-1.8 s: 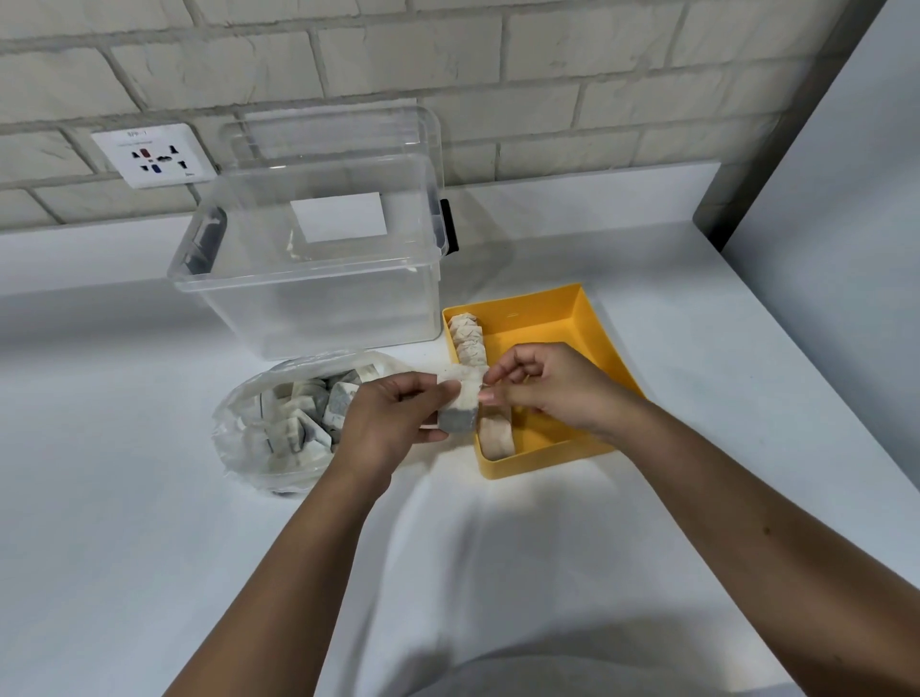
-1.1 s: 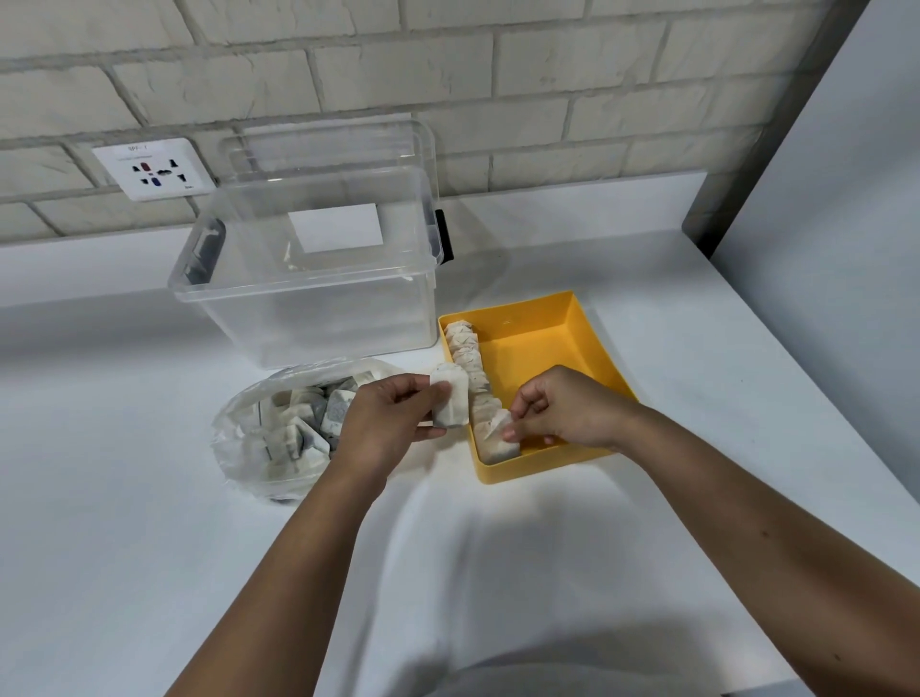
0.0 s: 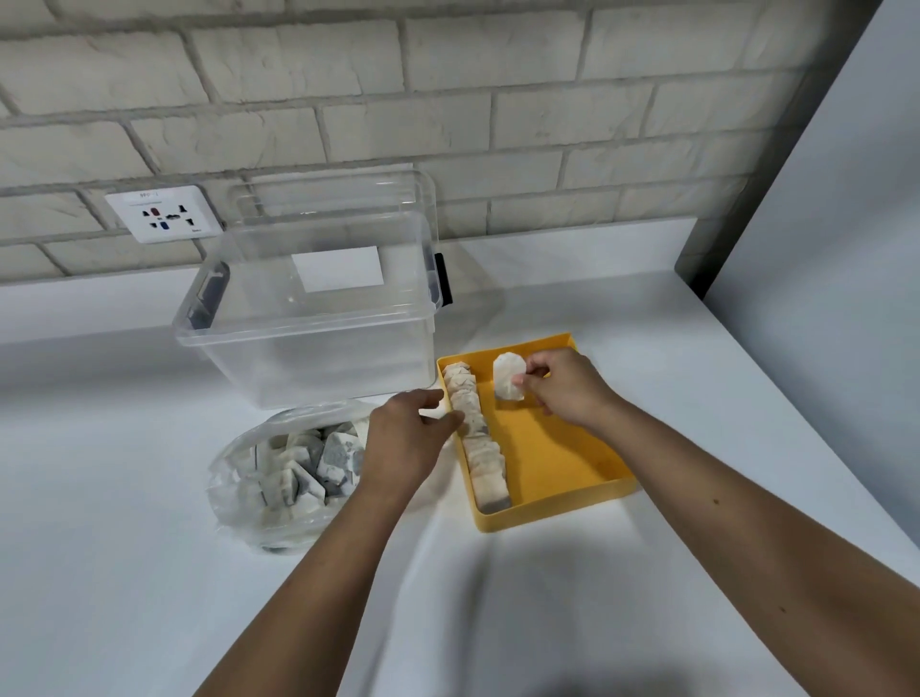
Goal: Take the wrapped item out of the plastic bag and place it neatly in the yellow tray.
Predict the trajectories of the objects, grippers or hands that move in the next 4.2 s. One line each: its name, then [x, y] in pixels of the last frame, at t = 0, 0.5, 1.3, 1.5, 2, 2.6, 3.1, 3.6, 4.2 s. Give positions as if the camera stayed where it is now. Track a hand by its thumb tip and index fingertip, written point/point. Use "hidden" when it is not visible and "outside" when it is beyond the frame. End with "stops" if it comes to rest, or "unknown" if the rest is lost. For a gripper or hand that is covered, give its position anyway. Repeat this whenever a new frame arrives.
white tea bag: [509, 377] [487, 380] [480, 380] stops
left hand: [458, 409]/[441, 390] [462, 420]/[451, 394] [304, 442]/[316, 425] [285, 470]/[310, 455] [334, 451]/[336, 447] [332, 473]/[340, 445] [351, 474]/[350, 436] [341, 475]/[332, 472] [309, 448]/[321, 429]
right hand: [515, 377]/[523, 385] [490, 375]/[500, 374] [398, 433]/[399, 418] [364, 472]/[354, 455] [372, 473]/[361, 446] [368, 473]/[354, 438] [382, 480]/[373, 472] [389, 460]/[397, 455] [343, 431]/[348, 435]

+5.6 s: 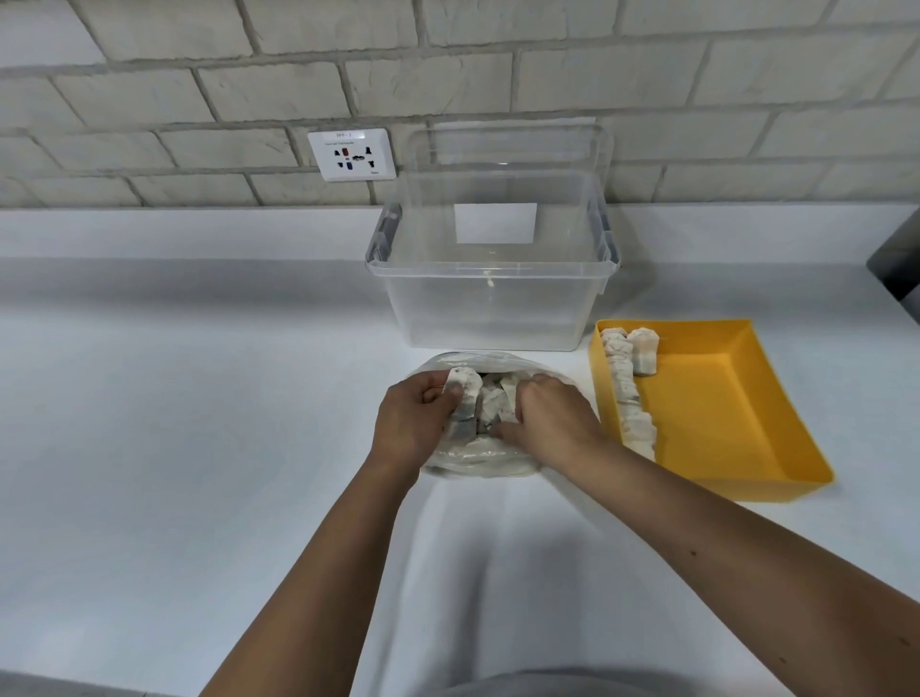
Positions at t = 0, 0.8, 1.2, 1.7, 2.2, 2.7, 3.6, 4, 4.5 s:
white tea bag: hidden hidden hidden hidden [561, 379] [683, 375] [647, 358] [676, 336] [676, 336]
white tea bag: [502, 402] [483, 386] [477, 391] [458, 391] [509, 380] [621, 386] [616, 381] [633, 377] [667, 354]
white tea bag: [463, 400] hidden hidden hidden hidden hidden hidden hidden [616, 373]
left hand: [458, 392]/[467, 383] [457, 390]/[472, 383] [471, 400]/[474, 389] [452, 399]/[454, 386] [501, 386]/[507, 376] [609, 394]/[606, 382] [610, 384]/[597, 374] [620, 376]/[620, 372] [640, 400]/[621, 375]
right hand: [490, 427]/[520, 406] [494, 378]/[492, 370] [492, 379]/[491, 381] [512, 415]/[497, 399] [574, 382]/[585, 375] [686, 358]/[690, 356] [644, 345]/[662, 336] [643, 399]/[634, 373] [686, 357]/[684, 350]

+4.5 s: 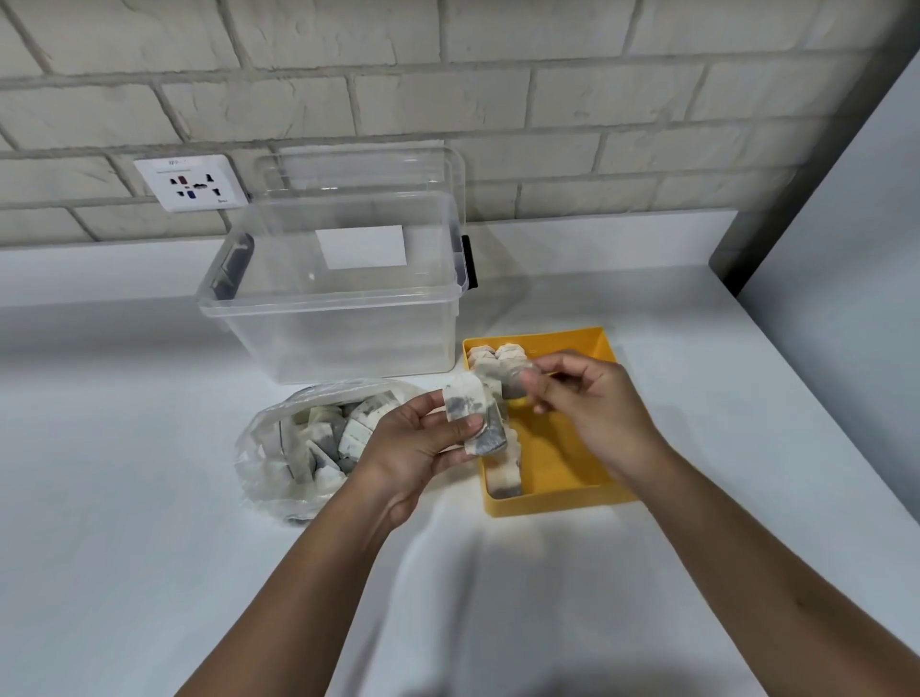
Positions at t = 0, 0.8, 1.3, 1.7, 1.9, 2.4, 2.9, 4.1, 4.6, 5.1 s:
white tea bag: [464, 398] [445, 404] [449, 402] [468, 407] [476, 394] [536, 397] [517, 391] hidden hidden hidden
white tea bag: hidden hidden hidden hidden hidden [460, 412] [462, 418] [509, 399] [530, 414] [518, 402]
left hand: [482, 424]/[475, 397] [459, 421]/[456, 401] [459, 409]/[461, 398] [472, 403]/[474, 407] [488, 418]/[486, 398] [465, 410]/[464, 395] [460, 404]/[464, 402] [497, 398]/[492, 398] [479, 395]/[478, 401] [475, 387]/[475, 391]
right hand: [521, 376]/[521, 370] [519, 362]/[526, 362] [497, 390]/[500, 382] [478, 391]/[484, 394] [488, 378]/[494, 386] [542, 380]/[547, 388] [521, 378]/[529, 385] [519, 390]/[523, 381] [531, 405]/[541, 400] [517, 385]/[531, 371]

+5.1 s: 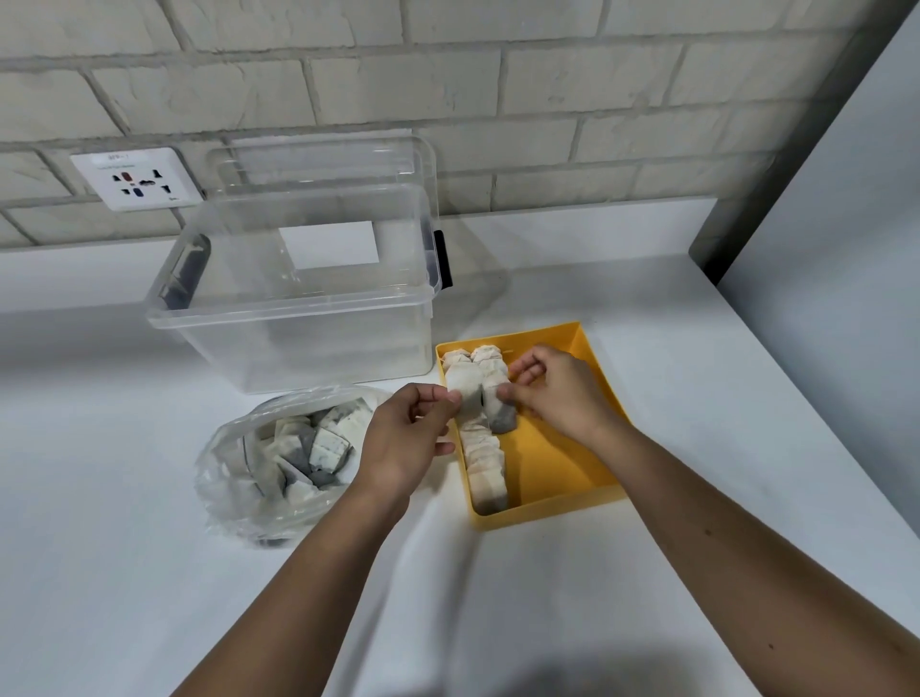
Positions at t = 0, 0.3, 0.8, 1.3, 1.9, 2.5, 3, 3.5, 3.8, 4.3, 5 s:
white tea bag: [464, 392] [491, 380] [511, 414] [506, 411] stops
left hand: [452, 393]/[452, 398] [473, 385]/[472, 387] [461, 421]/[451, 391] [448, 427]/[450, 400] [306, 436]/[323, 421] [316, 449]/[323, 440] [313, 441]/[322, 440] [323, 455]/[320, 437] [317, 442]/[313, 444] [315, 450]/[326, 425] [321, 427]/[338, 429]
right hand: [497, 388]/[511, 372] [493, 387]/[498, 381] [512, 422]/[527, 417] [501, 403]/[520, 378] [355, 447]/[352, 423] [373, 454]/[363, 429] [369, 442]/[355, 418] [356, 455]/[372, 416] [363, 428]/[372, 427] [378, 404]/[365, 410] [365, 448]/[363, 444]

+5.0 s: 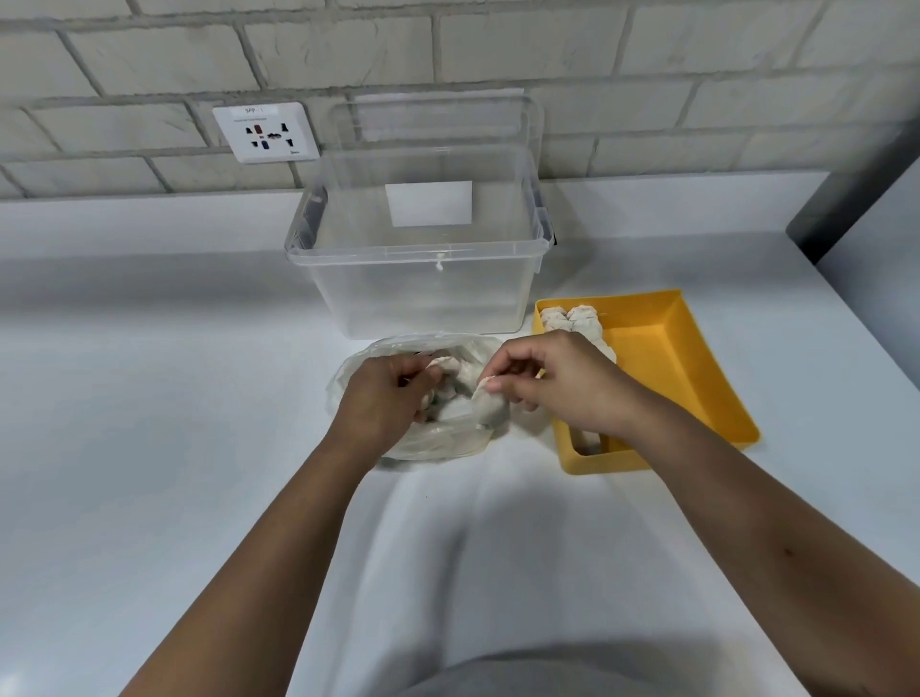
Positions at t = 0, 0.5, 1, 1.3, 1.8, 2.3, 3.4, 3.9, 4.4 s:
bunch of white tea bags: [444, 378] [459, 386] [398, 371] [392, 375] [429, 353] [377, 358] [433, 356] [386, 354] [386, 357]
left hand: [439, 365]/[453, 367] [464, 376]/[472, 397] [382, 358]/[390, 370] [375, 367]/[380, 385] [404, 346]/[426, 362] [364, 349]/[366, 384] [406, 349]/[435, 361] [373, 345]/[370, 375] [374, 349]/[376, 370]
right hand: [486, 383]/[483, 380] [468, 372]/[478, 366] [443, 388]/[448, 379] [453, 387]/[461, 387] [453, 358]/[461, 368] [443, 380]/[439, 386] [450, 355]/[461, 360] [439, 394]/[433, 393] [431, 409]/[441, 406]

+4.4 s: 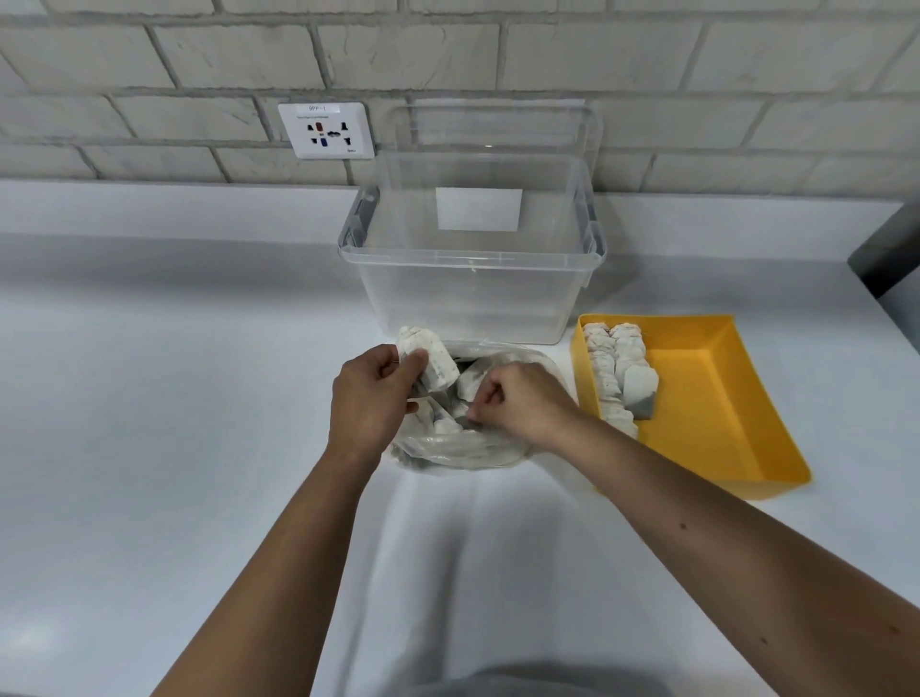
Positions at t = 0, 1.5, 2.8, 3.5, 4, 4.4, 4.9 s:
bunch of white tea bags: [427, 359] [444, 361] [459, 381] [582, 395] [606, 393] [606, 393] [603, 385]
white tea bag: hidden hidden [508, 343] [613, 387] [664, 403] [639, 395] [638, 393]
left hand: [416, 351]/[416, 372] [430, 340]/[422, 375] [435, 354]/[432, 394] [582, 367]/[592, 394] [590, 370]/[591, 397] [592, 368]/[589, 398] [590, 362]/[586, 390]
right hand: [466, 415]/[475, 413] [506, 374]/[496, 357] [527, 338]/[550, 338] [606, 384]/[616, 376] [671, 399]/[677, 396] [642, 397]/[662, 388] [648, 375]/[661, 371]

